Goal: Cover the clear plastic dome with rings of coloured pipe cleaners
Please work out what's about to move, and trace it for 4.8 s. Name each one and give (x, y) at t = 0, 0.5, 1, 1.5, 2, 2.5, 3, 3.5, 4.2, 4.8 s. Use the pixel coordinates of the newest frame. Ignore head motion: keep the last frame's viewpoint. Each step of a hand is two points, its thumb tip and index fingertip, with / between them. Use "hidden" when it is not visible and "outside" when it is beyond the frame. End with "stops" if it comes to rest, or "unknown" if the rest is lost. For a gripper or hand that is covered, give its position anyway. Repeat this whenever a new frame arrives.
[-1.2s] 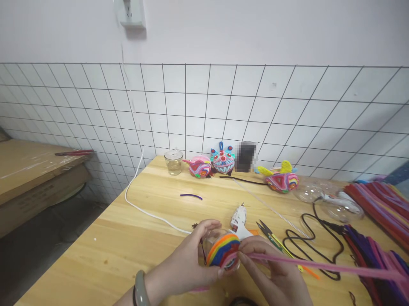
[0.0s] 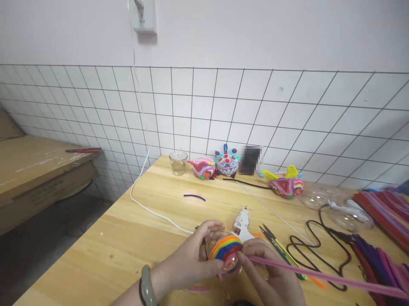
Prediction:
long pink pipe cleaner: (310, 274) (309, 276) (308, 278) (306, 278) (306, 280) (302, 268) (300, 265) (300, 263) (295, 256) (291, 255)
right hand: (240, 256)/(239, 266) (240, 256)/(239, 266) (240, 257)/(239, 267) (239, 257)/(238, 265) (238, 255)/(237, 266) (237, 253)/(239, 265) (238, 252)/(239, 265) (238, 250)/(239, 265) (238, 247)/(240, 261) (238, 246)/(240, 259)

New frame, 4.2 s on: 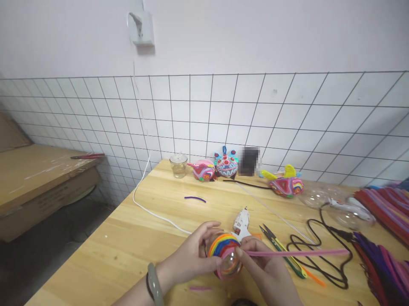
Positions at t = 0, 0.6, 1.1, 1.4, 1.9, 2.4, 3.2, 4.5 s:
long pink pipe cleaner: (291, 253) (288, 252) (287, 250) (288, 258) (287, 269) (294, 270) (292, 279) (276, 276)
left hand: (227, 266)/(223, 227) (228, 271)/(222, 225) (225, 273)/(223, 226) (227, 272)/(227, 235) (228, 265)/(231, 237) (227, 264)/(230, 235) (229, 262)/(224, 238) (227, 266)/(224, 239)
right hand: (236, 246)/(239, 259) (237, 245)/(239, 258) (237, 247)/(240, 261) (233, 253)/(236, 266) (233, 257)/(233, 271) (233, 254)/(232, 270) (229, 257)/(229, 273) (231, 258)/(230, 274)

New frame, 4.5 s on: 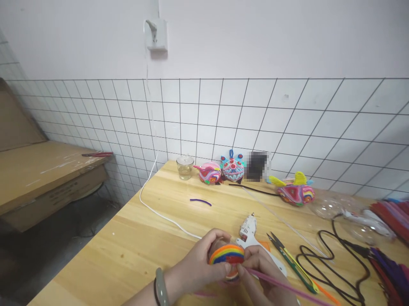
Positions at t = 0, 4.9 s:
clear plastic dome with rainbow rings: (227, 259) (216, 240)
long pink pipe cleaner: (288, 288) (216, 200)
left hand: (235, 273)/(231, 245) (210, 224)/(221, 230)
right hand: (239, 264)/(238, 281) (242, 269)/(234, 246)

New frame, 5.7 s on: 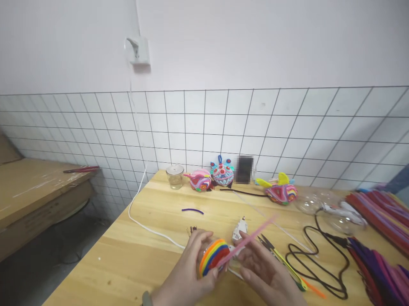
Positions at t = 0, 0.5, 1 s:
clear plastic dome with rainbow rings: (213, 258) (209, 245) (209, 246)
long pink pipe cleaner: (246, 241) (227, 265) (233, 222)
left hand: (217, 272)/(214, 239) (214, 253)/(206, 229) (208, 244)/(201, 222)

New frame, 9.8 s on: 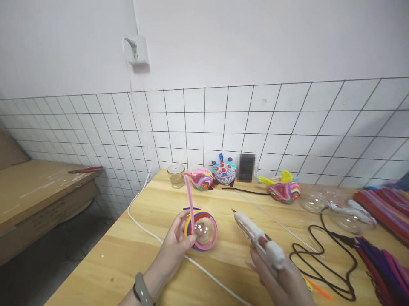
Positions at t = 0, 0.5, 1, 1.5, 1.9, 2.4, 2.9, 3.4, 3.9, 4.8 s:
clear plastic dome with rainbow rings: (201, 230) (202, 233) (213, 252) (219, 258) (221, 258) (221, 257) (220, 256) (220, 256) (219, 257) (213, 260)
long pink pipe cleaner: (190, 202) (256, 256) (259, 292) (272, 298) (272, 300) (274, 297) (270, 296) (273, 298) (277, 288) (269, 294)
white hot glue gun: (259, 239) (239, 250) (239, 241) stops
left hand: (197, 233)/(194, 211) (207, 247)/(200, 217) (211, 272)/(214, 231) (224, 277)/(218, 235) (225, 276)/(216, 233) (222, 272)/(215, 232) (220, 268)/(213, 230) (220, 266)/(214, 230) (222, 265)/(215, 230) (220, 267)/(213, 230)
right hand: (253, 256)/(252, 246) (245, 264)/(242, 247) (245, 285)/(238, 286) (244, 277)/(238, 276) (242, 274)/(236, 274) (239, 269)/(237, 270) (239, 268)/(235, 271) (238, 270)/(231, 268) (231, 263)/(229, 271) (228, 271)/(220, 277)

